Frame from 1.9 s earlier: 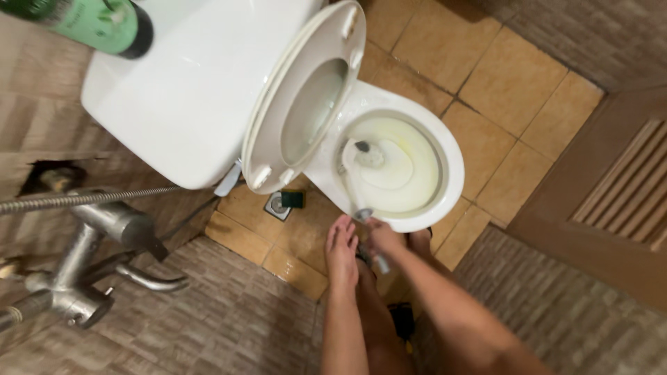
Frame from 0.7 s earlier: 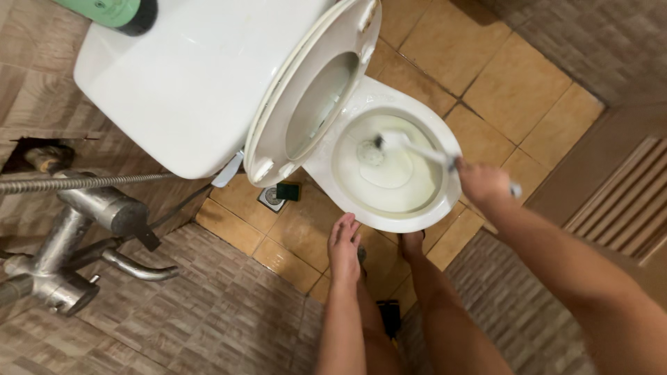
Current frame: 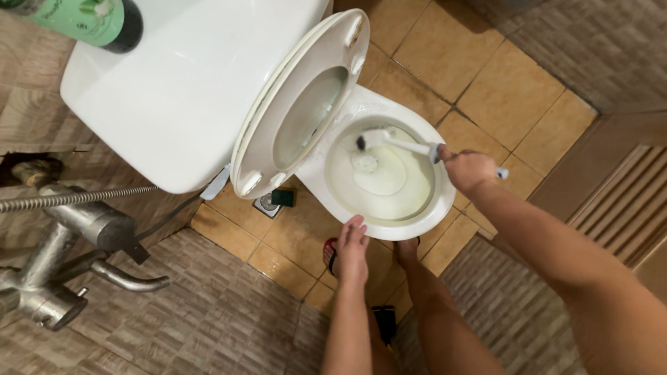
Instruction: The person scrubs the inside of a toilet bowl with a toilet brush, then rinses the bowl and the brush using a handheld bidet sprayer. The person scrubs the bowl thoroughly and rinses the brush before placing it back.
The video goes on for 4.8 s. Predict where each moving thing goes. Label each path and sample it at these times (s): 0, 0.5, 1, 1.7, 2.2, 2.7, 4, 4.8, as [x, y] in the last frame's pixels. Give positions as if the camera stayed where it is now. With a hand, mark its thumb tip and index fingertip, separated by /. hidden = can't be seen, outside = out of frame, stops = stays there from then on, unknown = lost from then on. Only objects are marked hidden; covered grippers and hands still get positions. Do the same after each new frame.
white toilet brush with grey handle: [425, 150] [394, 221] [337, 181] [332, 175] [327, 190] [330, 192] [398, 227] [428, 173]
left hand: [357, 226]/[359, 217] [408, 241]/[399, 240] [321, 201]/[324, 181] [315, 184]/[313, 169] [315, 210]/[312, 193] [320, 213]/[315, 201] [384, 263]/[382, 243] [348, 225]/[349, 218]
right hand: [457, 166]/[447, 151] [411, 266]/[404, 258] [413, 240]/[411, 229] [405, 239]/[404, 228] [407, 242]/[406, 231] [406, 241]/[405, 230] [388, 245]/[376, 247] [432, 187]/[436, 189]

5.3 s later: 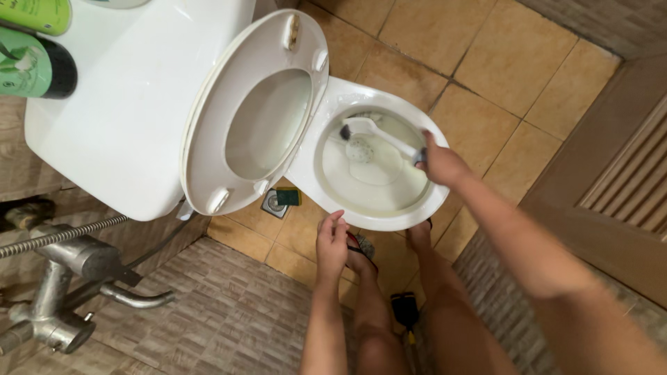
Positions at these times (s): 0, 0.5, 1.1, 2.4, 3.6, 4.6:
white toilet brush with grey handle: [406, 149] [428, 135] [446, 163] [406, 207] [427, 176] [395, 223]
left hand: [341, 220]/[343, 212] [338, 222]/[340, 214] [332, 223]/[335, 215] [316, 224]/[320, 216] [322, 223]/[325, 216] [328, 222]/[332, 215]
right hand: [418, 167]/[423, 135] [440, 152]/[426, 146] [458, 191]/[448, 172] [422, 218]/[415, 203] [429, 197]/[420, 180] [402, 243]/[401, 224]

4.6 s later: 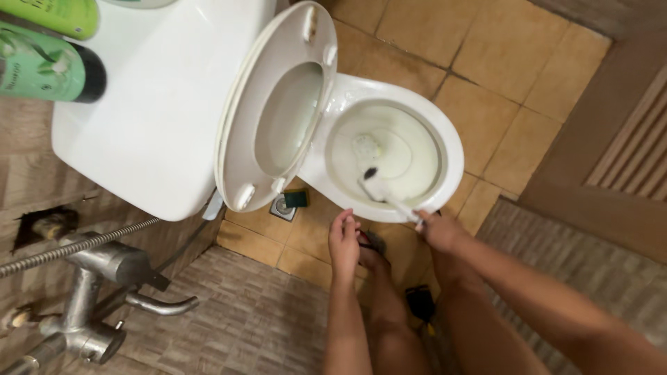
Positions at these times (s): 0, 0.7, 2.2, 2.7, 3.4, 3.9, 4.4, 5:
white toilet brush with grey handle: [410, 214] [417, 212] [444, 189] [450, 140] [436, 208] [380, 209] [429, 172] [389, 164]
right hand: [418, 233]/[415, 215] [425, 226]/[419, 210] [453, 193]/[455, 190] [471, 154]/[444, 139] [449, 219]/[438, 205] [387, 204]/[381, 204] [452, 182]/[443, 181] [397, 168]/[411, 185]

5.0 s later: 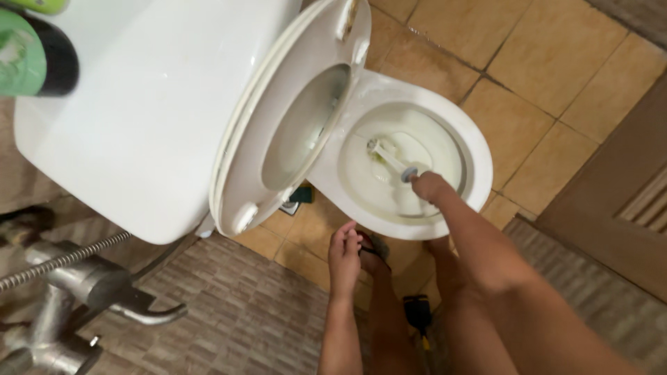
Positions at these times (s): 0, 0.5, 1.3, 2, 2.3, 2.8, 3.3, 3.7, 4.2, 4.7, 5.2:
white toilet brush with grey handle: [401, 170] [407, 162] [424, 152] [418, 130] [404, 130] [396, 139] [375, 176] [379, 181] [385, 189] [394, 187] [409, 200]
left hand: [350, 229]/[352, 221] [357, 224]/[359, 216] [351, 227]/[354, 218] [343, 232]/[344, 223] [346, 230]/[349, 221] [351, 230]/[353, 222] [341, 243]/[342, 234] [336, 248]/[337, 239] [332, 251]/[333, 242] [329, 257]/[331, 247] [341, 253]/[344, 244]
right hand: [410, 175]/[422, 195] [413, 168]/[426, 178] [438, 158]/[451, 161] [461, 106]/[454, 112] [440, 94]/[434, 111] [409, 111]/[405, 129] [362, 200]/[371, 203] [365, 213]/[376, 215] [396, 242]/[401, 234] [420, 238]/[418, 232] [413, 242]/[427, 239]

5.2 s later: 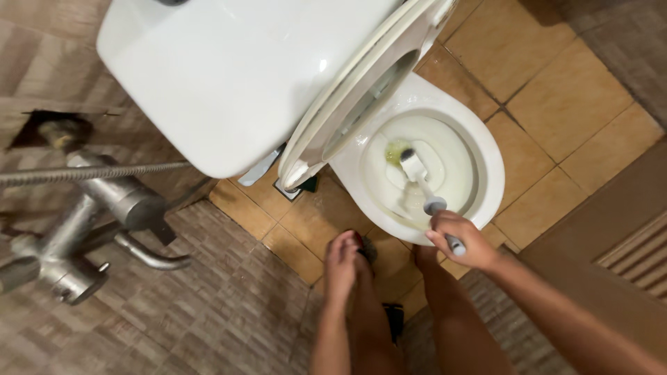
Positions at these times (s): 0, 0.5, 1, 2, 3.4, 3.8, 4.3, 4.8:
white toilet brush with grey handle: [430, 200] [447, 208] [406, 190] [486, 167] [382, 200] [421, 241] [487, 175] [477, 213]
left hand: [352, 238]/[354, 231] [419, 233]/[419, 226] [372, 227]/[376, 220] [369, 231]/[373, 224] [364, 230]/[370, 222] [363, 229]/[369, 222] [359, 227]/[365, 220] [358, 225]/[364, 218]
right hand: [426, 239]/[440, 239] [472, 245]/[465, 227] [413, 219]/[413, 207] [525, 210]/[506, 176] [387, 227]/[388, 213] [428, 264]/[432, 253] [514, 223]/[501, 184] [515, 235]/[499, 203]

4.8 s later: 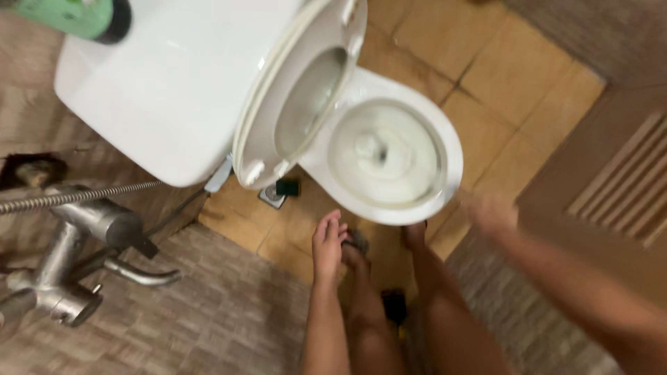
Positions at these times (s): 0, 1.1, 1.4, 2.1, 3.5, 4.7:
white toilet brush with grey handle: [443, 187] [445, 208] [444, 192] [374, 201] [418, 198] [375, 135]
left hand: [332, 221]/[338, 214] [329, 222]/[336, 215] [330, 221]/[337, 214] [330, 222]/[336, 215] [407, 214]/[403, 203] [350, 146]/[335, 120]
right hand: [481, 200]/[461, 174] [483, 225]/[463, 201] [485, 213]/[467, 188] [388, 231]/[385, 208] [425, 206]/[414, 204] [369, 162]/[359, 146]

